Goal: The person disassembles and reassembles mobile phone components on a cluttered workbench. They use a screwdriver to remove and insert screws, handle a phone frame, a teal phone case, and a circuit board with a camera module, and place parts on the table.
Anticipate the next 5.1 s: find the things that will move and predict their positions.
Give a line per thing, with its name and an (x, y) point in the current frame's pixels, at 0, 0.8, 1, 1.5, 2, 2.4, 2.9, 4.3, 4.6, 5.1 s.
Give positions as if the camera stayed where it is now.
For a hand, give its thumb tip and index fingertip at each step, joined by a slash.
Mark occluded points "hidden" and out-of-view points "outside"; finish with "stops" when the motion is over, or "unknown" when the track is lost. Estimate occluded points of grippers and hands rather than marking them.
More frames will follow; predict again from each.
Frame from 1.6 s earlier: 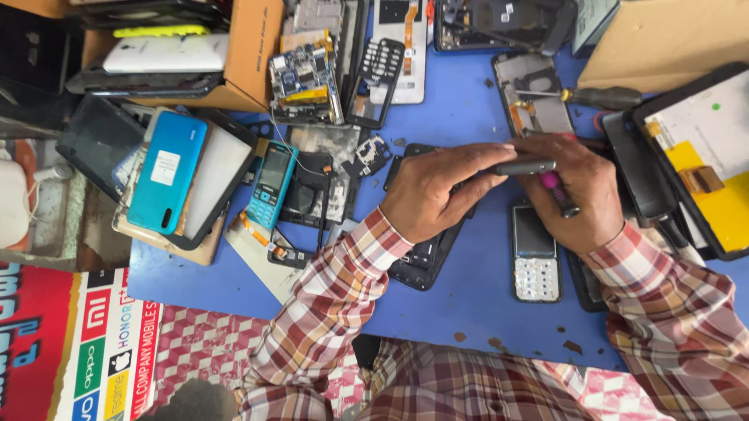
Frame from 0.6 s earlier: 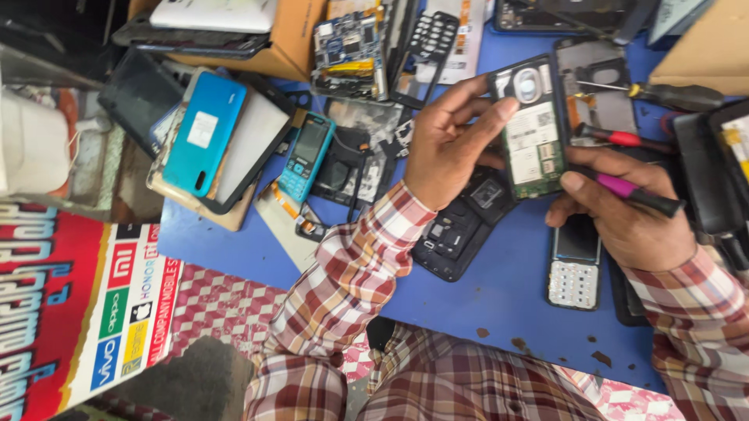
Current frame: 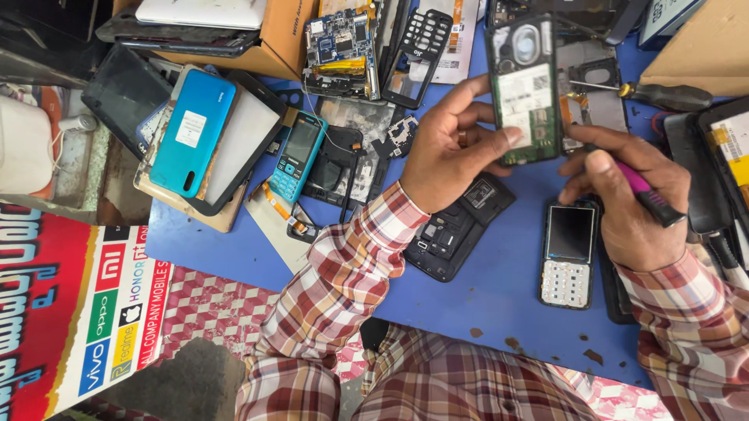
opened phone with green circuit board: (525, 91) (486, 69) (489, 69) (494, 70) (502, 74) (502, 75) (513, 86) (521, 96) (519, 99) (527, 104)
pink and black screwdriver: (633, 181) (618, 202) (609, 201) (597, 201) (591, 207) (603, 215) (617, 211) (594, 224) (606, 224) (591, 224)
left hand: (513, 133)/(503, 73) (482, 106)/(470, 62) (484, 107)/(472, 61) (491, 109)/(477, 60) (497, 113)/(482, 65) (497, 114)/(484, 63) (512, 127)/(498, 73) (518, 140)/(501, 86) (518, 141)/(501, 86) (524, 146)/(511, 90)
right hand: (592, 156)/(576, 135) (576, 176)/(582, 160) (564, 183)/(569, 157) (559, 187)/(564, 157) (555, 183)/(559, 159) (563, 184)/(568, 162) (578, 181)/(579, 162) (566, 195)/(569, 176) (584, 183)/(587, 168) (562, 193)/(563, 176)

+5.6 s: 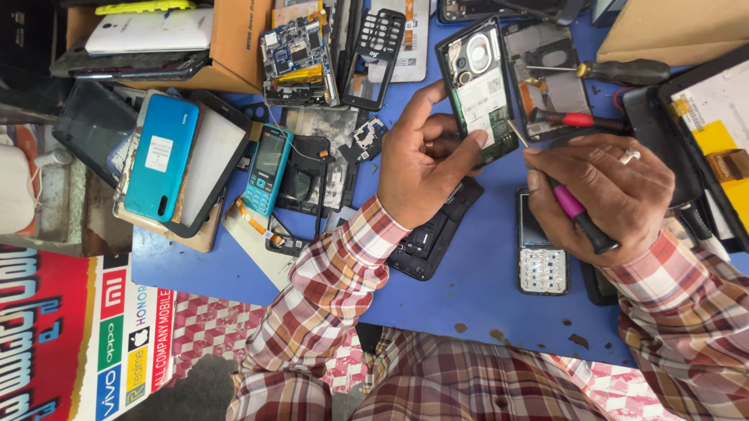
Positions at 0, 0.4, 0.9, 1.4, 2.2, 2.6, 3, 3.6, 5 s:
opened phone with green circuit board: (479, 92) (479, 97) (476, 89) (479, 91) (478, 93) (480, 93) (479, 90) (469, 87) (465, 84)
pink and black screwdriver: (568, 200) (640, 153) (607, 187) (570, 200) (567, 204) (569, 203) (573, 204) (576, 207) (567, 211)
left hand: (480, 136)/(461, 78) (480, 139)/(465, 80) (476, 135)/(456, 75) (479, 137)/(462, 77) (479, 136)/(462, 77) (481, 138)/(463, 76) (479, 136)/(461, 75) (473, 132)/(451, 70) (469, 128)/(444, 67)
right hand: (540, 165)/(537, 153) (592, 133)/(577, 132) (574, 156)/(574, 140) (535, 172)/(536, 154) (530, 173)/(531, 159) (535, 172)/(535, 157) (535, 172)/(535, 157) (537, 173)/(539, 161) (530, 172)/(531, 165)

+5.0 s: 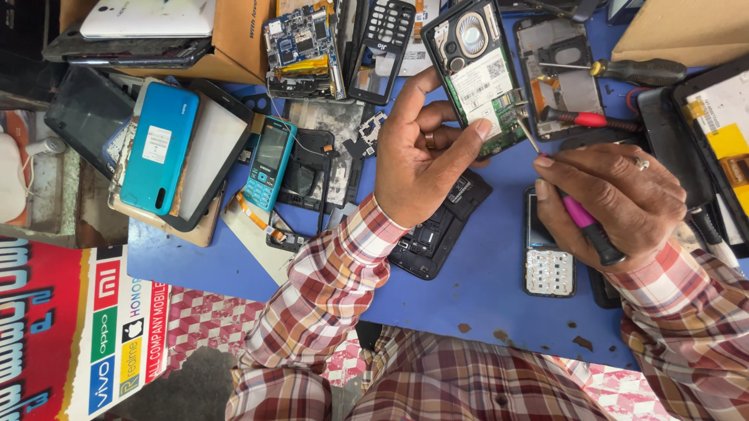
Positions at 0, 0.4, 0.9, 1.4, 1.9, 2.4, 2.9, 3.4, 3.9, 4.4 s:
opened phone with green circuit board: (476, 80) (477, 81) (479, 80) (480, 81) (565, 95) (492, 114) (426, 131) (365, 147) (492, 172) (350, 191)
pink and black screwdriver: (577, 212) (577, 210) (570, 214) (579, 214) (666, 275) hidden hidden hidden (736, 372) (619, 319)
left hand: (479, 125)/(455, 62) (480, 128)/(459, 64) (480, 127)/(459, 63) (480, 127)/(459, 62) (548, 150)/(532, 81) outside outside (378, 186)/(346, 109) (488, 207)/(485, 99) (371, 222)/(376, 157)
right hand: (540, 171)/(542, 164) (537, 174)/(539, 161) (533, 183)/(532, 172) (542, 176)/(545, 163) (603, 220)/(611, 204) (695, 340)/(731, 332) outside outside (681, 331)/(745, 330) (567, 296)/(617, 278)

